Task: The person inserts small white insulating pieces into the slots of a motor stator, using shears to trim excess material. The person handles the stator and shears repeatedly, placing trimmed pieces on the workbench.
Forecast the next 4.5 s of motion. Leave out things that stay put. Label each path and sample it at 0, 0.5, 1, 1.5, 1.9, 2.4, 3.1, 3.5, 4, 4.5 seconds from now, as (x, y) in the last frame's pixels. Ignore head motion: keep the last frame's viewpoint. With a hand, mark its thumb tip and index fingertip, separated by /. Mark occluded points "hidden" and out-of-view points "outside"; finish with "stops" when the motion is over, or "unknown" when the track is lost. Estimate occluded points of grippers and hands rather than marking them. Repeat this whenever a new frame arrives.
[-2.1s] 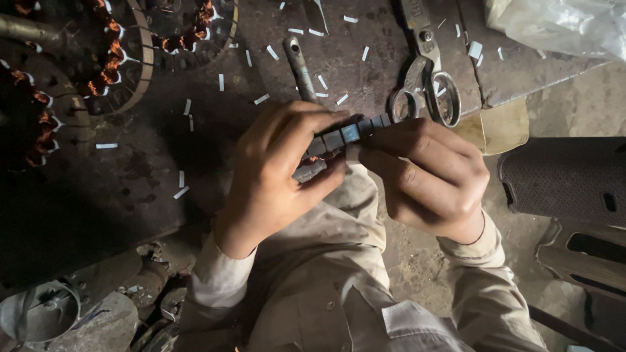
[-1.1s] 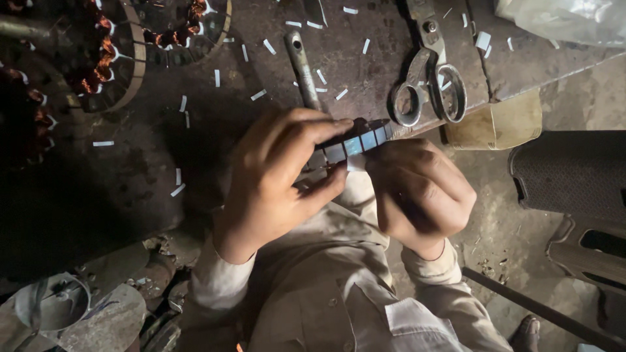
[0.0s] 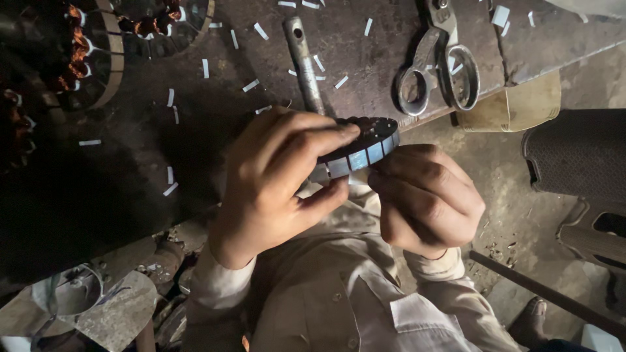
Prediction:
copper-wound motor stator with shaft: (337, 154) (346, 155) (345, 156) (340, 157) (330, 153) (330, 157) (329, 162) (328, 168) (298, 145) (318, 157)
small white insulating piece: (359, 178) (366, 179) (369, 175) (380, 173) (359, 172) (351, 174) (344, 179) (350, 174) hidden hidden
left hand: (352, 175)/(346, 132) (356, 175)/(357, 131) (348, 181)/(351, 132) (355, 169)/(345, 132) (340, 169)/(329, 128) (342, 178)/(339, 132) (329, 185)/(344, 132) (326, 181)/(341, 137) (284, 127)/(270, 97) (256, 238)/(222, 221)
right hand: (383, 182)/(386, 176) (391, 179)/(394, 175) (384, 173)/(391, 176) (403, 170)/(419, 177) (384, 181)/(394, 178) (380, 186)/(372, 174) (360, 183)/(360, 187) (375, 185)/(383, 190) (415, 209)/(446, 199) (431, 161)/(468, 134)

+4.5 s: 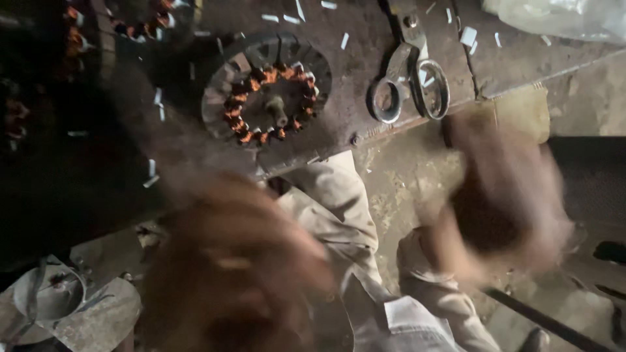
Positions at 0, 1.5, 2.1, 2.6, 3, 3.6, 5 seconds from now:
copper-wound motor stator with shaft: (268, 95) (268, 95) (268, 95) (268, 95) (268, 95) (315, 86) (328, 104)
large metal shears: (412, 38) (350, 187) (370, 164) (421, 67) (401, 12) stops
small white insulating piece: hidden (354, 139) (363, 140) (361, 147) (337, 175) (376, 89) (361, 116)
left hand: (240, 177)/(209, 153) (350, 146)/(351, 131) (358, 144)/(363, 129) (353, 151)/(359, 134) (323, 173)/(335, 157) (313, 85)/(300, 30) (334, 126)/(324, 82)
right hand: (415, 126)/(448, 95) (326, 209)/(335, 211) (334, 213)/(345, 204) (402, 149)/(409, 111) (354, 196)/(344, 192) (393, 98)/(413, 94) (381, 125)/(393, 125)

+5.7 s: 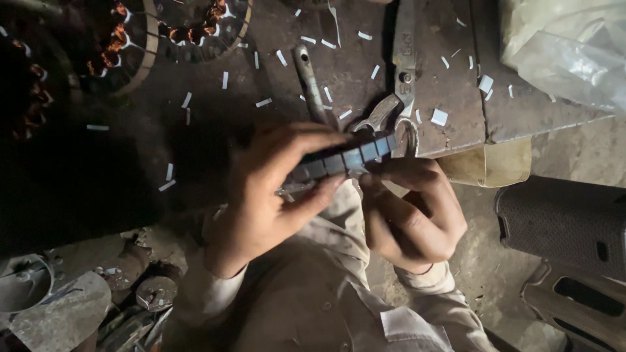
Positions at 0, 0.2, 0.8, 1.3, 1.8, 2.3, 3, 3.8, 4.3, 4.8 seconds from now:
copper-wound motor stator with shaft: (338, 161) (340, 161) (338, 160) (332, 157) (340, 147) (338, 142) (347, 150) (346, 153) (345, 156) (338, 147)
small white insulating piece: (358, 172) (363, 173) (363, 170) (389, 151) (380, 97) (378, 93) (381, 173) (370, 176) (379, 179) (370, 175)
left hand: (339, 177)/(340, 137) (340, 179)/(346, 137) (339, 182)/(345, 138) (349, 177)/(332, 138) (346, 161)/(348, 157) (344, 156)/(350, 154) (351, 167)/(353, 160) (354, 176)/(356, 165) (352, 176)/(354, 168) (344, 167)/(336, 157)
right hand: (371, 179)/(379, 185) (372, 180)/(372, 181) (380, 182)/(370, 173) (405, 152)/(416, 151) (397, 108)/(419, 113) (393, 103)/(412, 110) (392, 184)/(399, 181) (378, 182)/(391, 186) (381, 185)/(399, 188) (376, 180)/(394, 190)

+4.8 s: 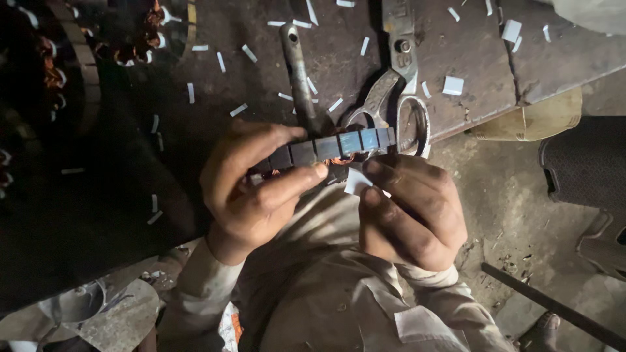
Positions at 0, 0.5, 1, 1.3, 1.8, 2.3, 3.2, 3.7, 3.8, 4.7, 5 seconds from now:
copper-wound motor stator with shaft: (319, 152) (319, 154) (314, 137) (303, 131) (295, 130) (287, 124) (295, 127) (297, 148) (299, 151) (305, 158) (305, 160)
small white insulating piece: (358, 182) (352, 175) (352, 175) (352, 174) (345, 176) (361, 129) (356, 147) (373, 174) (370, 177) (356, 182) (361, 196)
left hand: (331, 171)/(313, 170) (329, 176)/(312, 173) (316, 160)/(306, 154) (307, 148)/(286, 142) (302, 144)/(277, 136) (282, 132)/(257, 129) (292, 150)/(279, 144) (314, 163)/(297, 166) (315, 166)/(298, 169) (327, 187)/(309, 179) (326, 186)/(305, 180)
right hand: (367, 184)/(385, 201) (359, 179)/(376, 192) (361, 182)/(377, 192) (370, 182)/(387, 185) (359, 181)/(381, 181) (372, 146)/(395, 154) (366, 153)/(396, 149) (378, 178)/(407, 178) (375, 182)/(406, 180) (368, 192)/(385, 183) (372, 210)/(372, 204)

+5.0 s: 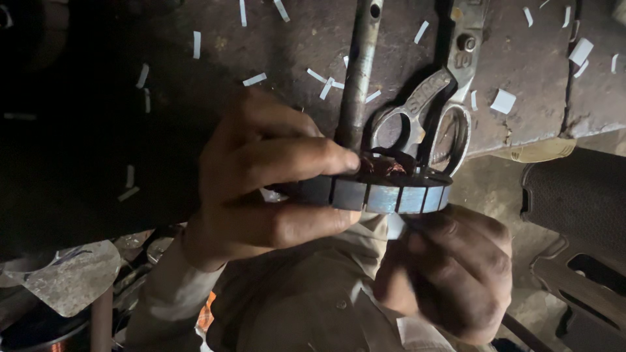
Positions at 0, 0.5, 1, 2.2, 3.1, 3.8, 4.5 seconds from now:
small white insulating piece: (395, 226) (399, 229) (395, 234) (400, 231) (421, 239) (390, 235) (391, 230)
right hand: (401, 241)/(413, 245) (400, 235)/(432, 259) (396, 237)/(429, 250) (376, 237)/(421, 245) (405, 234)/(474, 262) (387, 233)/(418, 251) (387, 233)/(422, 238)

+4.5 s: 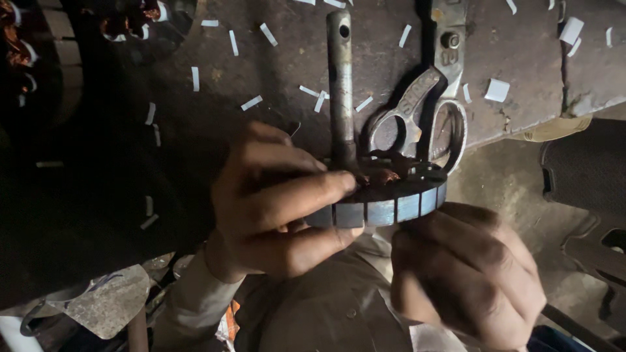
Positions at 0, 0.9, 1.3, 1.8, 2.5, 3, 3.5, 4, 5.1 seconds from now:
copper-wound motor stator with shaft: (348, 196) (350, 198) (350, 196) (352, 200) (355, 199) (362, 202) (357, 209) (361, 224) (339, 238)
small white insulating piece: (387, 233) (386, 238) (383, 237) (412, 241) (381, 239) (377, 239) (378, 252) (385, 255) hidden
left hand: (367, 224)/(352, 231) (363, 230)/(351, 233) (364, 230)/(351, 234) (367, 235)/(354, 240) (365, 235)/(354, 242) (368, 228)/(360, 243) (380, 231)/(358, 245) (369, 246)/(356, 251) (355, 248)/(348, 222)
right hand: (385, 235)/(417, 239) (390, 249)/(421, 248) (375, 246)/(409, 253) (410, 241)/(462, 256) (386, 247)/(422, 269) (397, 227)/(406, 254) (402, 242)/(396, 260) (410, 261)/(409, 269) (400, 266)/(386, 264)

